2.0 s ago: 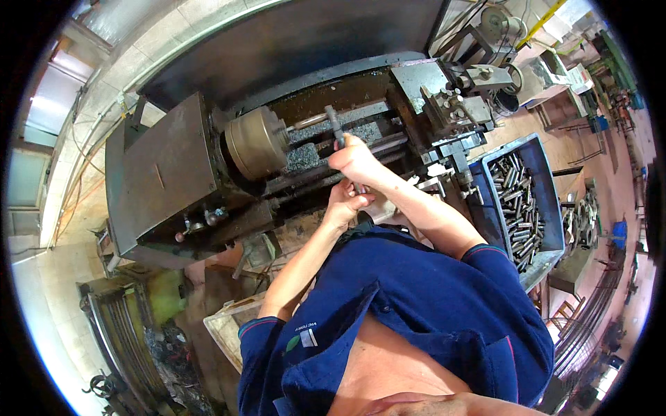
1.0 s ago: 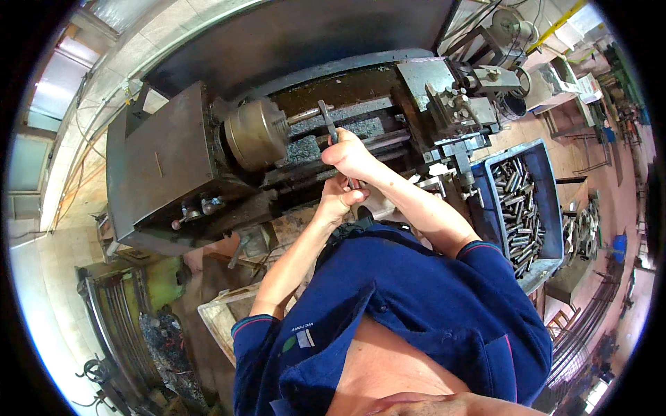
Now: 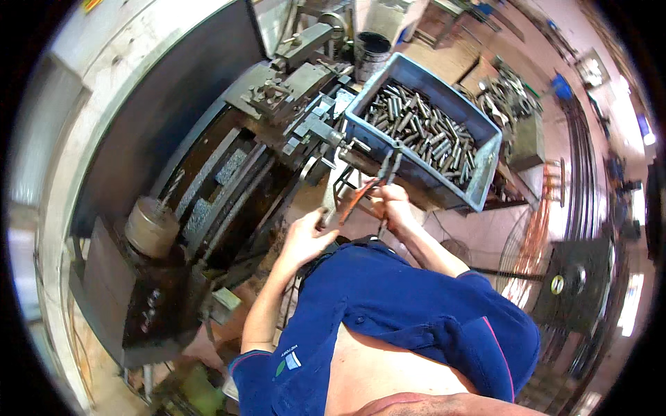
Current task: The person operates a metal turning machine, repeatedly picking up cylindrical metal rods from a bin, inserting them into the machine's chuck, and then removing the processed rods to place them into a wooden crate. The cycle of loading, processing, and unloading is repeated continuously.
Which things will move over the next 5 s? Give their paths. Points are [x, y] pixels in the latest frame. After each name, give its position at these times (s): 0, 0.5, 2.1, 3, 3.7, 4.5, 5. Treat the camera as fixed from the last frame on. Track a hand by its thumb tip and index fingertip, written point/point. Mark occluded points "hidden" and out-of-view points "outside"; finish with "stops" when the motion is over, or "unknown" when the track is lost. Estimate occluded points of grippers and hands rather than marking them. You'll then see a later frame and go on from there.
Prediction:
long pliers with reddish handles: [379, 186] [386, 163] [300, 294] [295, 302] [260, 203] [210, 188] [205, 199]
short cylindrical metal rod: hidden hidden [300, 382] [266, 308] [230, 188] [184, 180] [180, 190]
left hand: [338, 235]/[326, 214] [308, 283]/[292, 281] [300, 389]/[303, 389] [258, 325]/[263, 317] [306, 245]/[290, 227] [254, 215]/[249, 202] [254, 223]/[246, 210]
right hand: [379, 187]/[369, 181] [406, 153]/[377, 154] [300, 291]/[290, 294] [314, 317]/[308, 307] [261, 220]/[257, 210] [214, 204]/[215, 193] [208, 212]/[211, 202]

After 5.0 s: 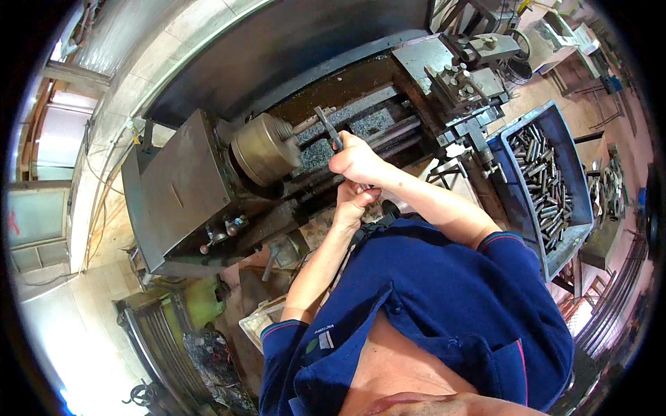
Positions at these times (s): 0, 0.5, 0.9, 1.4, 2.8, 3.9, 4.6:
long pliers with reddish handles: [337, 144] [353, 135] [349, 135] [336, 142] [337, 141] [535, 213] [432, 262]
short cylindrical metal rod: [312, 121] [330, 110] [325, 112] [313, 118] [312, 119] hidden hidden
left hand: [380, 193]/[374, 174] [386, 192]/[381, 172] [385, 190]/[379, 173] [373, 190]/[371, 177] [372, 184]/[372, 179] [453, 244]/[442, 219] [322, 337]/[309, 329]
right hand: [338, 159]/[342, 149] [346, 152]/[349, 144] [343, 153]/[348, 144] [335, 158]/[338, 149] [334, 153]/[338, 147] [543, 207]/[528, 192] [442, 254]/[419, 253]

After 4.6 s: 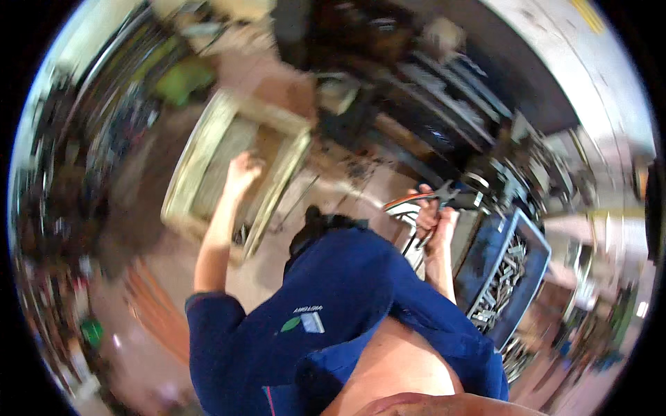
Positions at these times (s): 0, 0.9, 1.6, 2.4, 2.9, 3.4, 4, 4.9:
long pliers with reddish handles: [427, 204] [390, 194] [349, 175] [382, 185] [427, 163] [480, 124] [479, 109] [473, 101]
short cylindrical metal rod: hidden hidden [276, 134] [375, 149] [424, 132] [484, 100] [480, 86] [474, 79]
left hand: [257, 173]/[257, 156] [242, 230]/[245, 227] [259, 140]/[259, 139] [362, 149]/[367, 140] [412, 128]/[411, 120] [467, 163]/[467, 149] [476, 145]/[473, 140] [461, 131]/[458, 129]
right hand: [442, 204]/[426, 189] [409, 185]/[389, 177] [353, 193]/[343, 180] [372, 196]/[372, 189] [418, 169]/[415, 163] [472, 124]/[474, 123] [471, 112]/[473, 110] [458, 99]/[459, 99]

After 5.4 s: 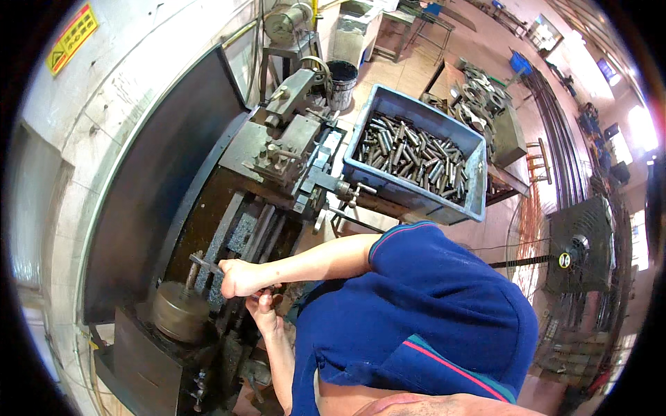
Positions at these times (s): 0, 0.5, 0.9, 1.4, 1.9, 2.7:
long pliers with reddish handles: [227, 274] [226, 276] [228, 264] [229, 258] [234, 252] [311, 238]
short cylindrical metal rod: [194, 271] [193, 274] [197, 266] [198, 256] [202, 248] [302, 207]
left hand: [268, 288]/[263, 281] [266, 284]/[266, 282] [274, 278]/[272, 273] [275, 274]/[273, 269] [283, 271]/[276, 264] [346, 272]/[308, 267]
right hand: [230, 287]/[231, 276] [230, 290]/[238, 287] [233, 277]/[233, 272] [232, 271]/[234, 268] [239, 261]/[237, 258] [311, 233]/[299, 231]

